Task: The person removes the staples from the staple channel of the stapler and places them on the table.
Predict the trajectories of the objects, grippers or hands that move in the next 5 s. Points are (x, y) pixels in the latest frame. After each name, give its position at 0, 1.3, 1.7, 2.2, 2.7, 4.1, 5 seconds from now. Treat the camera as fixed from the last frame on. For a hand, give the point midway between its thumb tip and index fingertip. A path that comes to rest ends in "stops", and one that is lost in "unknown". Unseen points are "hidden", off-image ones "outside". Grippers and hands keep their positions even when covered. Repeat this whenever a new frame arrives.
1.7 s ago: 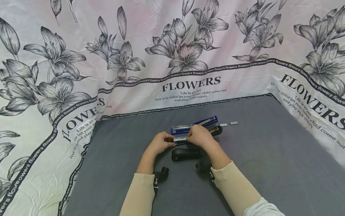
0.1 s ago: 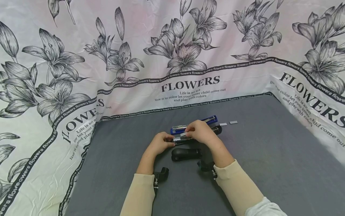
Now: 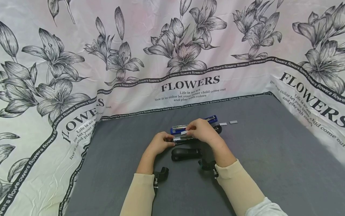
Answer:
silver staple strip: (184, 133) (210, 121) (222, 120) (231, 123) (230, 130) (228, 136) (228, 136)
right hand: (189, 132) (215, 120) (227, 119) (235, 122) (233, 130) (229, 118) (198, 123)

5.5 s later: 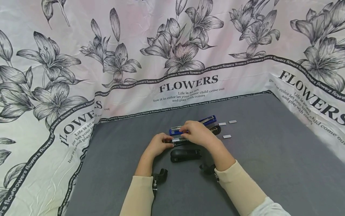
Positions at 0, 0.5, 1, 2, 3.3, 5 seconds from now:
silver staple strip: (176, 140) (175, 140) (176, 140) (175, 140) (183, 129) (231, 117)
right hand: (183, 134) (182, 142) (182, 141) (177, 139) (188, 128) (234, 116)

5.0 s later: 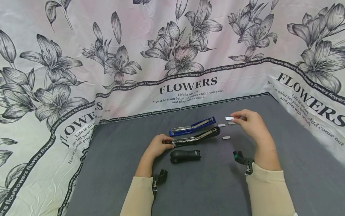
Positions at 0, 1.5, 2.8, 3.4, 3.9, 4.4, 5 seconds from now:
black stapler: (185, 156) (185, 156) (185, 156) (185, 156) (185, 156) (173, 157) (174, 157)
silver staple strip: (230, 118) (236, 134) stops
right hand: (233, 117) (240, 132) (222, 121) (194, 136) (179, 150) (176, 155) (176, 155)

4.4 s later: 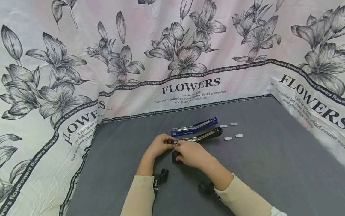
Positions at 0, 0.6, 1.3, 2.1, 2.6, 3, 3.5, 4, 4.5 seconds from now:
black stapler: (176, 157) (176, 156) (177, 156) (189, 158) (193, 157) (197, 156) stops
left hand: (178, 142) (174, 145) (181, 158) stops
right hand: (178, 155) (178, 155) (178, 156) (189, 146) (203, 143) (213, 142) (224, 145) (224, 145) (208, 142)

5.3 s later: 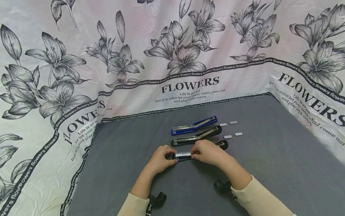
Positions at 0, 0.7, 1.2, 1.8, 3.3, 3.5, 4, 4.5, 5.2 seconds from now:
black stapler: (189, 158) (187, 158) (186, 158) (192, 156) (199, 154) stops
silver staple strip: (187, 154) (187, 154) (186, 154) (187, 151) (212, 135) (217, 133) (228, 134) (233, 139) (232, 150)
right hand: (194, 155) (193, 155) (189, 151) (191, 149) (216, 134) (221, 133) (233, 134) (238, 139) (237, 150)

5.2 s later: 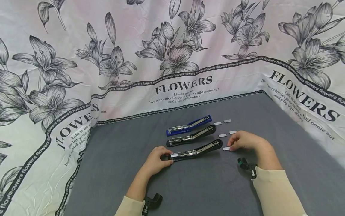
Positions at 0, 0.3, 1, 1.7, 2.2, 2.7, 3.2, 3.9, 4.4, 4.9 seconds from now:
black stapler: (195, 154) (195, 154) (195, 153) (195, 154) (194, 154) (181, 159) (177, 160) (211, 147) stops
right hand: (231, 148) (231, 146) (227, 130) (207, 133) (192, 140) (180, 152) (181, 156) (179, 155) (177, 154) (178, 150)

